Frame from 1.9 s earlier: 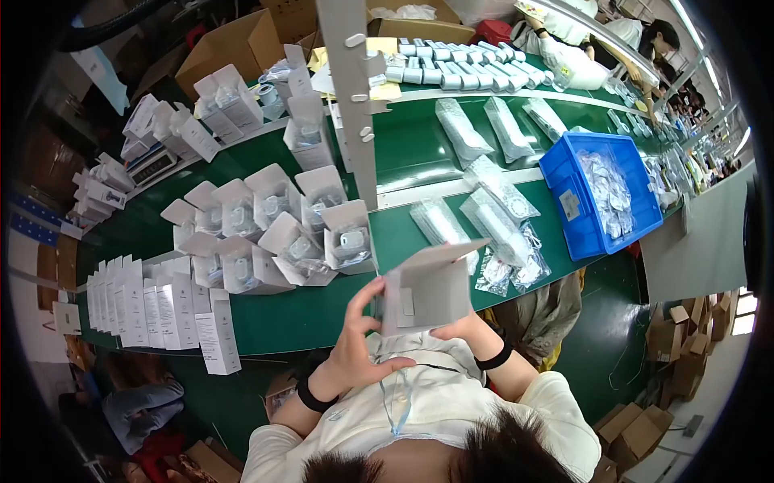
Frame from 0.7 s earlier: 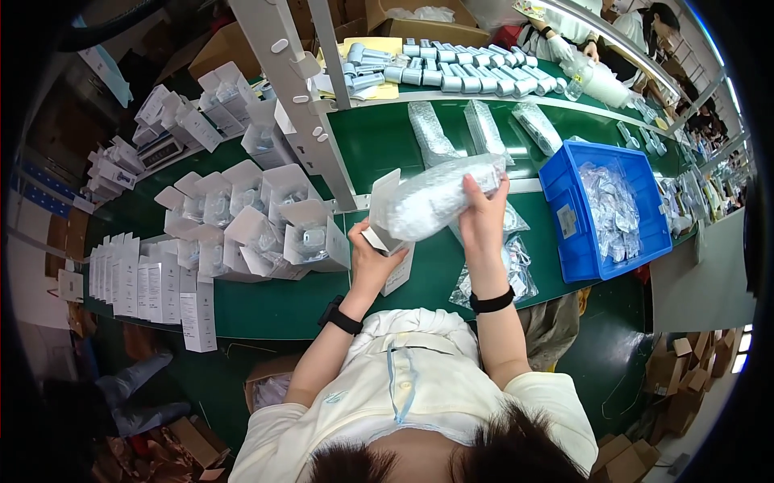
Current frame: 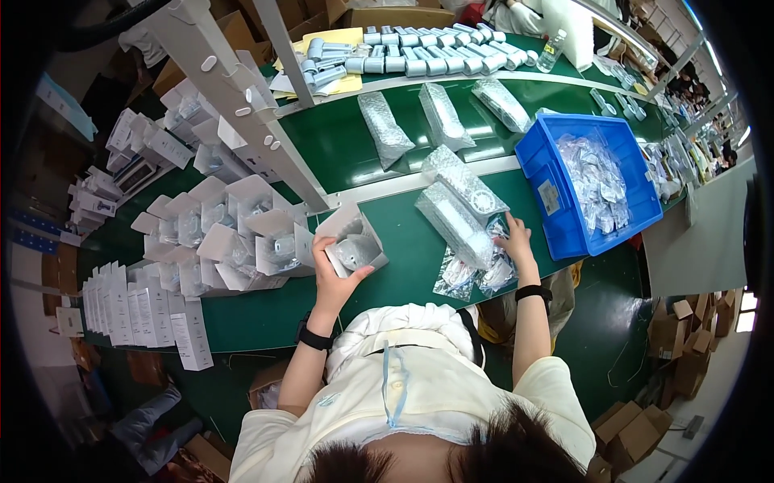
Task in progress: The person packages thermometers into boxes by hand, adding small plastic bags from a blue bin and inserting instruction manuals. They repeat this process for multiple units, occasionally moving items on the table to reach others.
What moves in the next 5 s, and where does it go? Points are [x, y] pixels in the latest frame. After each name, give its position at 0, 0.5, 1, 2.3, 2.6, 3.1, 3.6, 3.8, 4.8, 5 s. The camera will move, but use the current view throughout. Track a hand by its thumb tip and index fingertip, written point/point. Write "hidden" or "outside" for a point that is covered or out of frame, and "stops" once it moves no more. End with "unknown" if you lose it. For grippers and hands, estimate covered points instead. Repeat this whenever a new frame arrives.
white carton box: [353, 244] [351, 245] [351, 241] [356, 262] [352, 263] [349, 265] [347, 258] [345, 250] [347, 238] [352, 240]
small plastic accessory bag: [498, 232] [439, 212] [353, 247] [359, 272] [352, 275] [349, 275] [352, 261] [351, 254] [351, 247] [351, 243]
bubble-wrapped device: [385, 128] [385, 128] [385, 128] [383, 105] [473, 175] stops
bubble-wrapped device: [445, 116] [445, 116] [445, 116] [445, 116] [438, 52] hidden hidden hidden hidden hidden
bubble-wrapped device: [501, 104] [501, 104] [501, 104] [501, 104] [463, 65] [469, 112] [497, 164] stops
left hand: [367, 264]/[332, 242] [343, 252]/[335, 250] [339, 254]/[336, 247] [339, 268]/[331, 268] [335, 269]/[327, 269] [334, 270]/[326, 271] [338, 261]/[331, 259] [333, 256]/[326, 254] [339, 243]/[333, 243] [338, 244]/[332, 243]
right hand: [506, 232]/[511, 212] [460, 214]/[482, 195] [361, 264]/[357, 247] [372, 124]/[366, 110] [424, 109]/[431, 88] [462, 131]/[465, 112] [500, 176]/[490, 150] [493, 199]/[488, 182] [362, 256]/[356, 235] [366, 258]/[358, 248]

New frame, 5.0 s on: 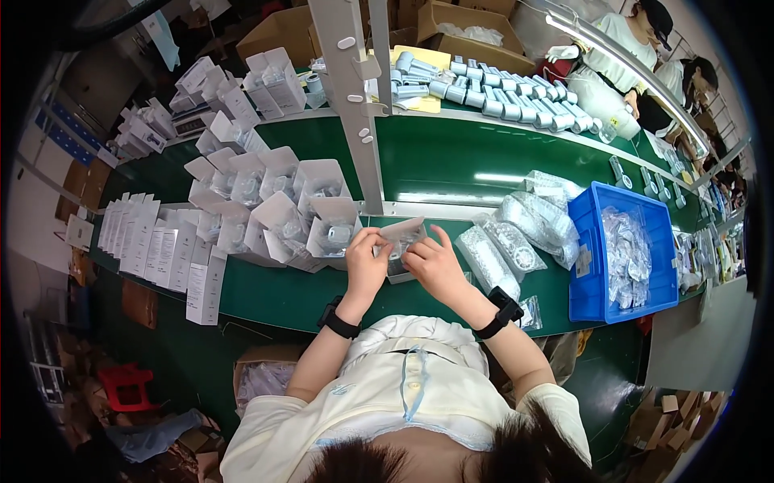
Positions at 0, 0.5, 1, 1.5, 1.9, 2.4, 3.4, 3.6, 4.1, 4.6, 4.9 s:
white carton box: [402, 248] [411, 251] [415, 237] [374, 241] [347, 246] [338, 246] [308, 247] stops
white carton box: hidden hidden hidden hidden hidden hidden [405, 289] [412, 290] [408, 237] [407, 237] [419, 214]
small plastic accessory bag: [400, 250] [410, 254] [414, 244] [373, 246] [344, 250] [335, 250] hidden hidden hidden hidden hidden
bubble-wrapped device: [553, 187] [553, 187] [553, 187] [553, 187] [553, 187] [553, 187] [553, 187] [553, 187] [553, 187] [474, 182] [506, 170]
white carton box: [334, 231] [334, 231] [334, 231] [324, 238] [301, 241] [290, 240] [265, 238] stops
left hand: [388, 247]/[383, 244] [393, 248]/[387, 246] [395, 267]/[386, 251] [317, 269]/[279, 257] [294, 269]/[260, 252] [267, 269]/[235, 255] [334, 332]/[297, 274] [388, 332]/[382, 259] [413, 265]/[409, 225] [423, 262]/[392, 237] [434, 242]/[404, 217]
right hand: [410, 267]/[406, 257] [413, 277]/[420, 246] [409, 271]/[421, 232] [371, 271]/[383, 223] [345, 274]/[360, 227] [335, 278]/[348, 230] [347, 344]/[377, 271] [420, 334]/[438, 275] [525, 295]/[538, 277] [477, 191]/[460, 168] [527, 146]/[534, 133]

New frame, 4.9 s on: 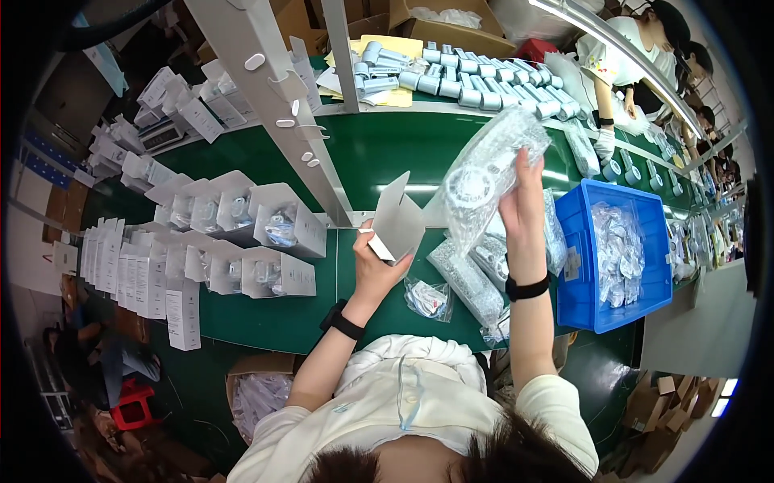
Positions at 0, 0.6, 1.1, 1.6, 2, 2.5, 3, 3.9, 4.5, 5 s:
white carton box: [395, 222] [384, 233] [378, 265] [376, 260] [374, 257] [374, 259] [347, 242] [321, 250] stops
white carton box: hidden hidden hidden hidden hidden hidden hidden hidden [363, 318] [360, 296]
bubble-wrapped device: [479, 207] [479, 207] [479, 207] [479, 207] [479, 207] [479, 207] [415, 196] [422, 265] [422, 265] [413, 272]
bubble-wrapped device: [490, 175] [394, 251] [374, 279] hidden hidden hidden hidden hidden hidden hidden
small plastic accessory bag: [497, 328] [497, 328] [501, 325] [378, 271] [369, 257] [375, 266] [357, 246] [365, 246] hidden hidden
left hand: [410, 258]/[374, 236] [398, 259]/[360, 243] [383, 279]/[350, 247] [367, 263]/[359, 260] [358, 258]/[356, 252] [364, 263]/[359, 260] [335, 245]/[332, 242] [166, 296]/[141, 282] [364, 369]/[316, 336] [369, 337]/[342, 304]
right hand: [513, 153]/[522, 135] [402, 259]/[404, 237] [504, 325]/[519, 315] [406, 280]/[399, 276] [383, 281]/[368, 279] [396, 285]/[396, 276] [427, 207]/[417, 185] [430, 268]/[434, 243] [362, 373]/[385, 281] [393, 258]/[394, 222]

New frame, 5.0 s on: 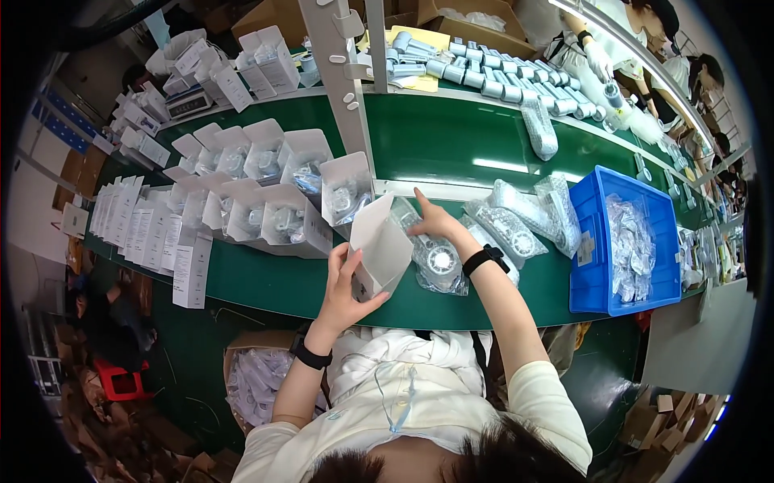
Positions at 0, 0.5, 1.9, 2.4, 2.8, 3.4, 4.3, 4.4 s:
white carton box: [380, 249] [380, 246] [374, 261] [371, 257] [379, 264] [440, 213] [418, 216] [418, 216]
bubble-wrapped device: [429, 248] [474, 207] [379, 267] hidden hidden hidden hidden hidden
small plastic accessory bag: [444, 283] [444, 283] [429, 275] [375, 262] [379, 269] [433, 225] hidden hidden
left hand: [384, 296]/[362, 252] [388, 283]/[359, 251] [379, 281]/[369, 273] [368, 266]/[359, 259] [373, 274]/[365, 270] [420, 229]/[417, 211] [190, 280]/[167, 272] [193, 279]/[168, 270]
right hand: [410, 231]/[413, 198] [482, 186]/[492, 169] [442, 277]/[431, 260] [398, 277]/[391, 254] [395, 307]/[380, 291] [486, 149]/[494, 125] [554, 262]/[566, 247] [556, 261]/[568, 245]

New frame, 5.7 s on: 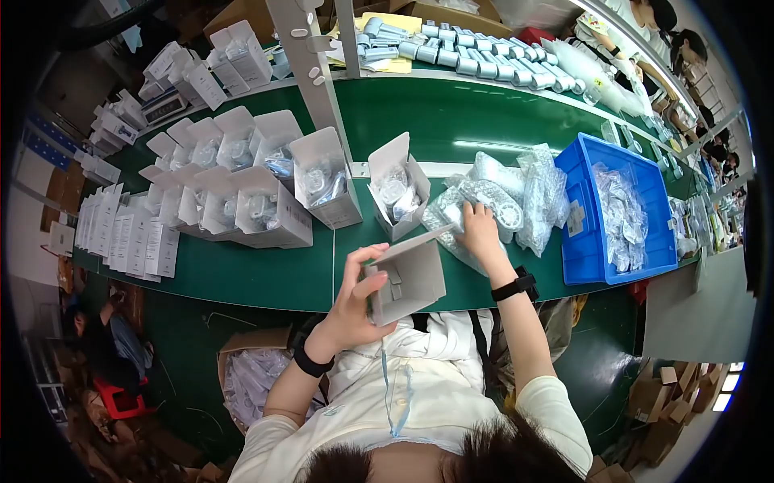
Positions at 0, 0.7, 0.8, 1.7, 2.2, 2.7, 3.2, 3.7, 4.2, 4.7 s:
white carton box: [397, 187] [397, 187] [397, 187] [397, 187] [392, 152] stops
white carton box: [408, 278] [414, 249] [418, 249] [359, 269] [353, 260] [399, 226] [435, 225] stops
small plastic accessory bag: [403, 202] [403, 202] [403, 202] [403, 202] [394, 169] hidden hidden hidden hidden hidden
bubble-wrapped device: [457, 229] [481, 245] [522, 238] [369, 281] [361, 270] [407, 236] [445, 226] stops
bunch of small plastic bags: hidden hidden hidden hidden hidden hidden [612, 219] [607, 208] [611, 191] [651, 161]
left hand: [396, 315]/[376, 271] [418, 293]/[397, 254] [423, 291]/[397, 254] [380, 315]/[332, 289] [369, 297]/[325, 276] [409, 265]/[370, 234] [541, 267]/[540, 254] [617, 187]/[599, 173] [616, 186]/[605, 183] [654, 173]/[647, 161]
right hand: [464, 231]/[467, 203] [485, 242]/[498, 210] [530, 234]/[546, 199] [431, 238]/[461, 181] [372, 196]/[415, 166] [580, 206]/[594, 191] [638, 209]/[647, 216] [622, 216]/[629, 227] [616, 187]/[611, 191] [659, 171]/[650, 164]

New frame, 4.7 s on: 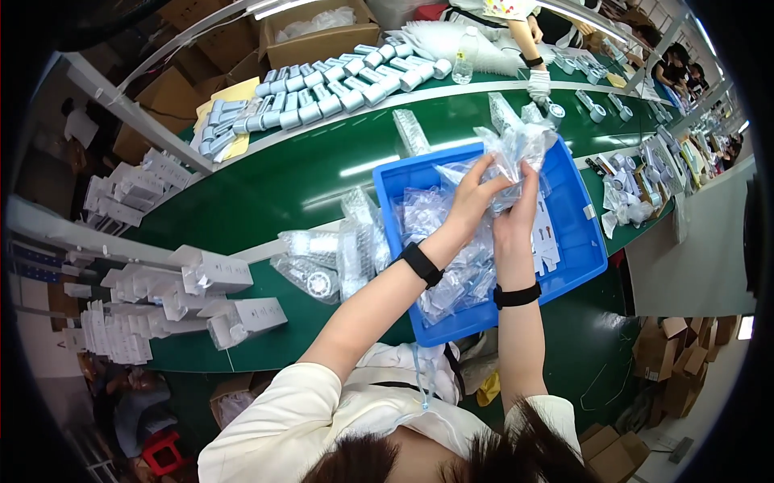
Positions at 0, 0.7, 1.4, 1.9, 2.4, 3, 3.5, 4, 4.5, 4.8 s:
white carton box: [246, 321] [246, 321] [246, 321] [247, 313] [208, 322] [191, 327] [192, 327] [192, 326] [195, 325] [198, 323]
bubble-wrapped device: [231, 328] [231, 328] [231, 328] [236, 331] [207, 334] [185, 340] [184, 339] [184, 337] hidden hidden
bunch of small plastic bags: [505, 157] [290, 304] [223, 324] stops
small plastic accessory bag: hidden hidden hidden hidden [269, 323] [238, 329] [224, 322] [211, 320] hidden hidden
small plastic accessory bag: hidden hidden hidden hidden [215, 341] [215, 341] [215, 341] [271, 313] [199, 325] [172, 341]
left hand: [503, 178]/[501, 159] [317, 325]/[303, 300] [260, 352]/[248, 333] [271, 333]/[244, 299] [234, 340]/[219, 320] [220, 341]/[191, 317] [213, 336]/[208, 333] [213, 340]/[205, 332] [205, 323]/[201, 320] [206, 321]/[204, 317]
right hand: [526, 166]/[517, 155] [314, 303]/[317, 285] [344, 319]/[348, 294] [350, 350]/[341, 328] [308, 334]/[290, 321] [250, 331]/[233, 313] [231, 335]/[214, 327] [296, 286]/[290, 275] [236, 311]/[234, 307] [212, 341]/[203, 339]

